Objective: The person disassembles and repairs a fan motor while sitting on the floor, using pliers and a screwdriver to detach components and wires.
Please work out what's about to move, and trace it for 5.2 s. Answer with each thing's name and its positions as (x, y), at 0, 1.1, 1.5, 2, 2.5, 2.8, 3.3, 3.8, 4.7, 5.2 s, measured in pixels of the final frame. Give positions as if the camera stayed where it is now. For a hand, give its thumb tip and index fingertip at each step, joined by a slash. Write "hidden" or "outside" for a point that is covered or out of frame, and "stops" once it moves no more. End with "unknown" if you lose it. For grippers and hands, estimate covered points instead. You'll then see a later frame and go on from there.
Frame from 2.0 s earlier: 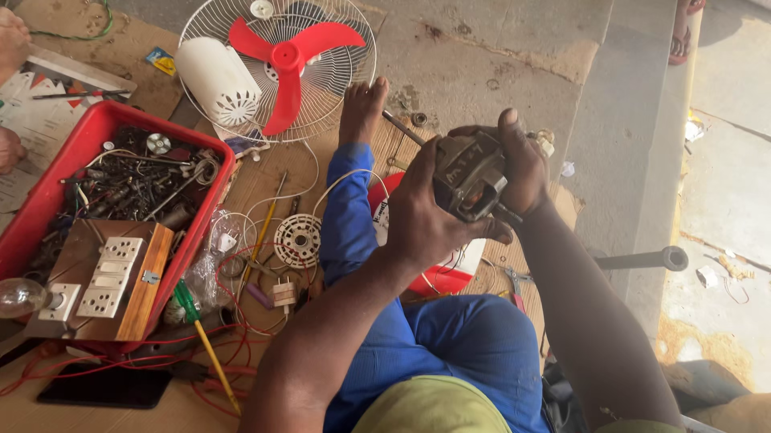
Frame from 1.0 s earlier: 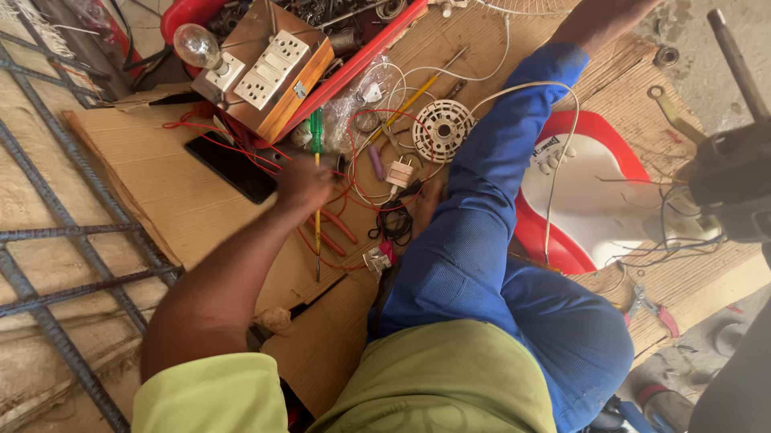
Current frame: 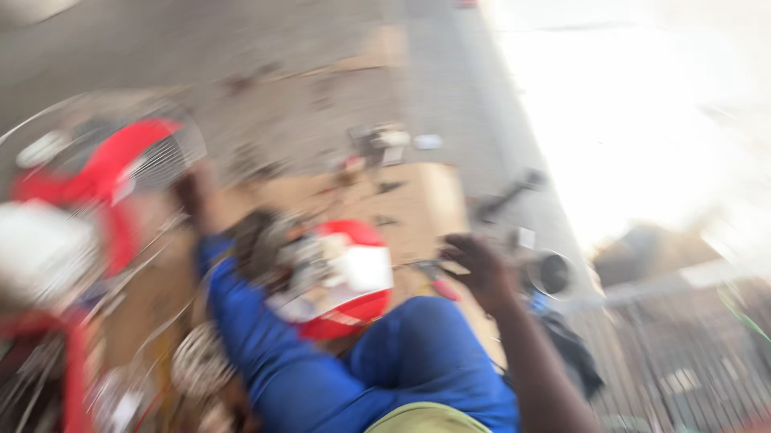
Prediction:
metal fan motor with shaft: (267, 247) (267, 247) (282, 239) (292, 231) (290, 227) (283, 228) (288, 230) (290, 221) (299, 209) (310, 221)
large red-handled pliers: hidden (446, 303) (429, 256) (354, 271) (382, 254) (349, 298) (379, 259) (347, 256) (430, 376) (399, 387)
left hand: (218, 176)/(215, 178) (322, 278)/(239, 196) (314, 212)/(221, 189) (297, 203)/(271, 228) (288, 195)/(262, 221) (278, 188)/(262, 214) (306, 218)/(251, 214) (300, 222)/(262, 221) (311, 199)/(260, 203) (331, 223)/(273, 201)
right hand: (479, 233)/(450, 234) (442, 323)/(431, 301) (423, 309)/(429, 260) (367, 354)/(389, 255) (382, 349)/(407, 248) (361, 389)/(382, 282) (392, 336)/(415, 245) (374, 328)/(388, 232) (465, 421)/(438, 343) (354, 261)/(360, 237)

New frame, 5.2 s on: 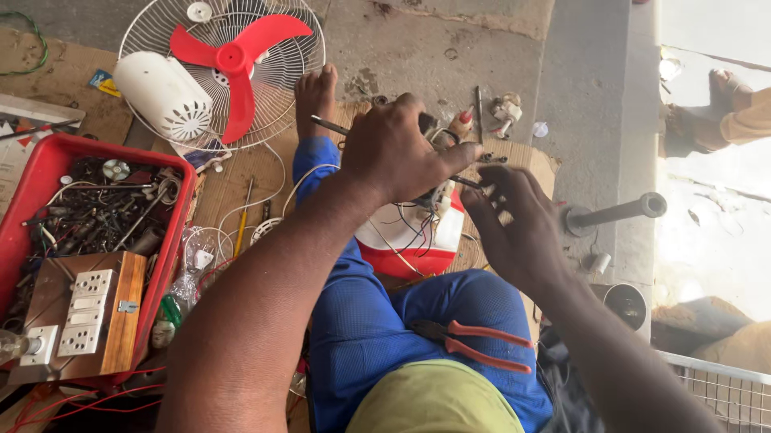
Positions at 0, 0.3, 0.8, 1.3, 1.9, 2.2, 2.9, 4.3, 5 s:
metal fan motor with shaft: (422, 156) (423, 156) (430, 148) (432, 143) (431, 144) (436, 150) stops
left hand: (472, 154)/(417, 117) (475, 153)/(415, 123) (479, 149)/(417, 121) (480, 144)/(419, 118) (480, 145)/(420, 116) (476, 146)/(420, 119) (478, 145)/(417, 121) (485, 141)/(418, 118) (484, 141)/(417, 126)
right hand: (473, 200)/(484, 181) (464, 180)/(469, 189) (471, 183)/(474, 176) (487, 158)/(485, 190) (480, 179)/(482, 164) (486, 169)/(480, 190) (478, 173)/(482, 161) (468, 189)/(472, 158) (465, 178)/(474, 163)

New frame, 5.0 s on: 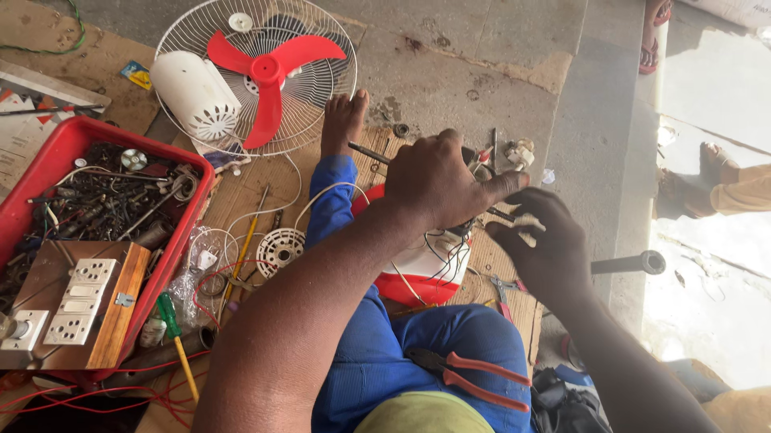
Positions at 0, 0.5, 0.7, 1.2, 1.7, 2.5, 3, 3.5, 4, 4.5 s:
metal fan motor with shaft: (465, 186) (459, 189) (458, 189) (465, 183) (462, 187) (446, 227) (435, 218) (450, 207) stops
long thin motor bolt: hidden hidden hidden hidden hidden hidden hidden (510, 217) (476, 202) (465, 194)
left hand: (520, 184)/(452, 160) (518, 187)/(451, 160) (518, 189)/(451, 164) (520, 188)/(475, 143) (504, 200)/(461, 162) (487, 229)/(450, 180) (470, 239)/(440, 193) (491, 234)/(452, 177) (483, 234)/(450, 189) (484, 226)/(450, 186)
right hand: (498, 216)/(503, 203) (498, 218)/(499, 219) (491, 228)/(501, 213) (514, 207)/(508, 233) (521, 237)/(521, 226) (479, 233)/(485, 235) unknown

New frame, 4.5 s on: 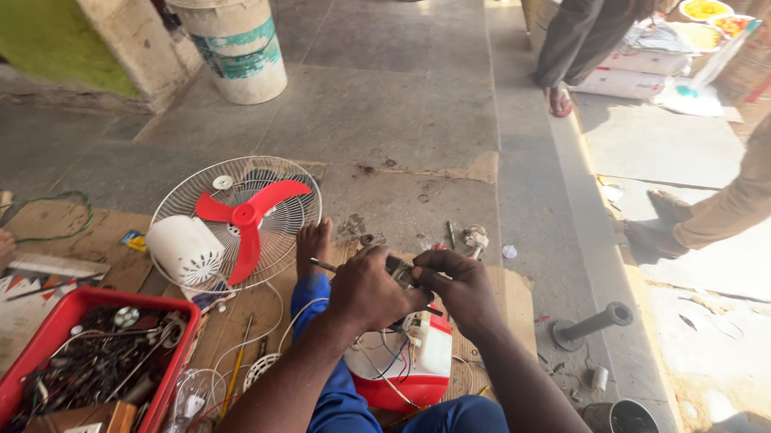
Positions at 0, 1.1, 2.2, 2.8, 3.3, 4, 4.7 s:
metal fan motor with shaft: (398, 283) (399, 286) (397, 290) (378, 287) (359, 285) stops
black smartphone: hidden hidden (623, 107) (472, 212) (22, 414) hidden hidden
left hand: (426, 293)/(392, 265) (431, 296)/(394, 267) (443, 305)/(383, 257) (357, 221)/(450, 212) (326, 229)/(321, 213) (314, 234)/(314, 229) (356, 308)/(356, 276)
right hand: (418, 274)/(416, 266) (412, 260)/(421, 258) (573, 188)/(570, 146) (526, 297)/(485, 250) (502, 331)/(488, 319) (445, 306)/(453, 306) (445, 315)/(450, 316)

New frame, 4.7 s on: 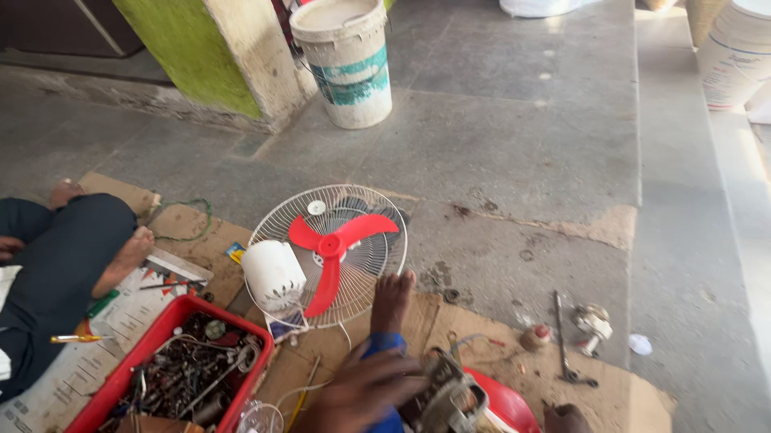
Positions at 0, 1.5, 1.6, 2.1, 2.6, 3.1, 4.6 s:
metal fan motor with shaft: (443, 397) (447, 380) (448, 380) (448, 369) (450, 384) (469, 389) (486, 364)
long thin motor bolt: hidden (497, 410) (497, 413) (483, 401) (482, 403) (568, 423) (516, 432)
left hand: (434, 431)/(439, 384) (446, 409)/(443, 337) (447, 409)/(441, 335) (438, 392)/(445, 329) (444, 425)/(447, 333) (496, 387)/(447, 295) (488, 314)/(485, 319)
right hand: (542, 407)/(548, 408) (512, 393)/(509, 381) (513, 393)/(508, 382) (499, 404)/(506, 395) (507, 414)/(509, 407) outside/(598, 429) (532, 420)/(521, 392)

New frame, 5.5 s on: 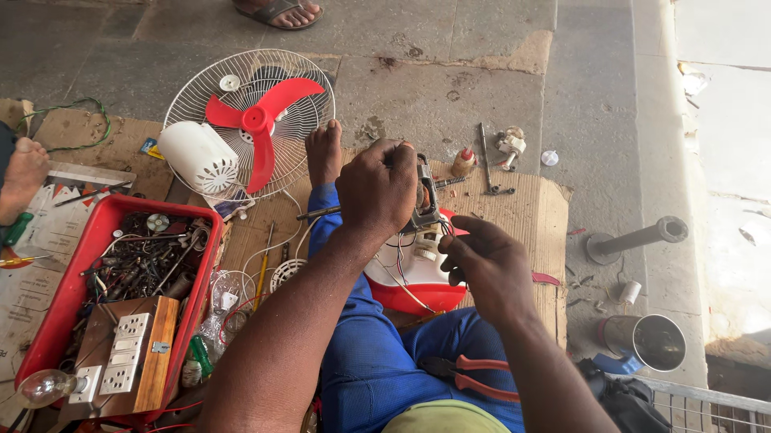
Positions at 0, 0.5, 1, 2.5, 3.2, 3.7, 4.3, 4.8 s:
metal fan motor with shaft: (416, 195) (421, 190) (390, 212) (396, 194) (381, 171) (389, 172) (410, 210) (422, 204)
small yellow tester screwdriver: hidden hidden (489, 312) (473, 308) (475, 321) (461, 322) (499, 307) (481, 273)
left hand: (407, 145)/(406, 153) (412, 144)/(409, 154) (407, 174)/(389, 171) (419, 123)/(411, 126) (417, 121)/(411, 127) (445, 132)/(438, 139) (452, 180)/(413, 180) (452, 189)/(432, 172)
right hand: (448, 243)/(452, 224) (456, 233)/(450, 235) (500, 256)/(497, 260) (488, 326)/(499, 325) (475, 340)/(479, 328) (461, 332)/(469, 333) (513, 325)/(511, 308) (485, 290)/(489, 270)

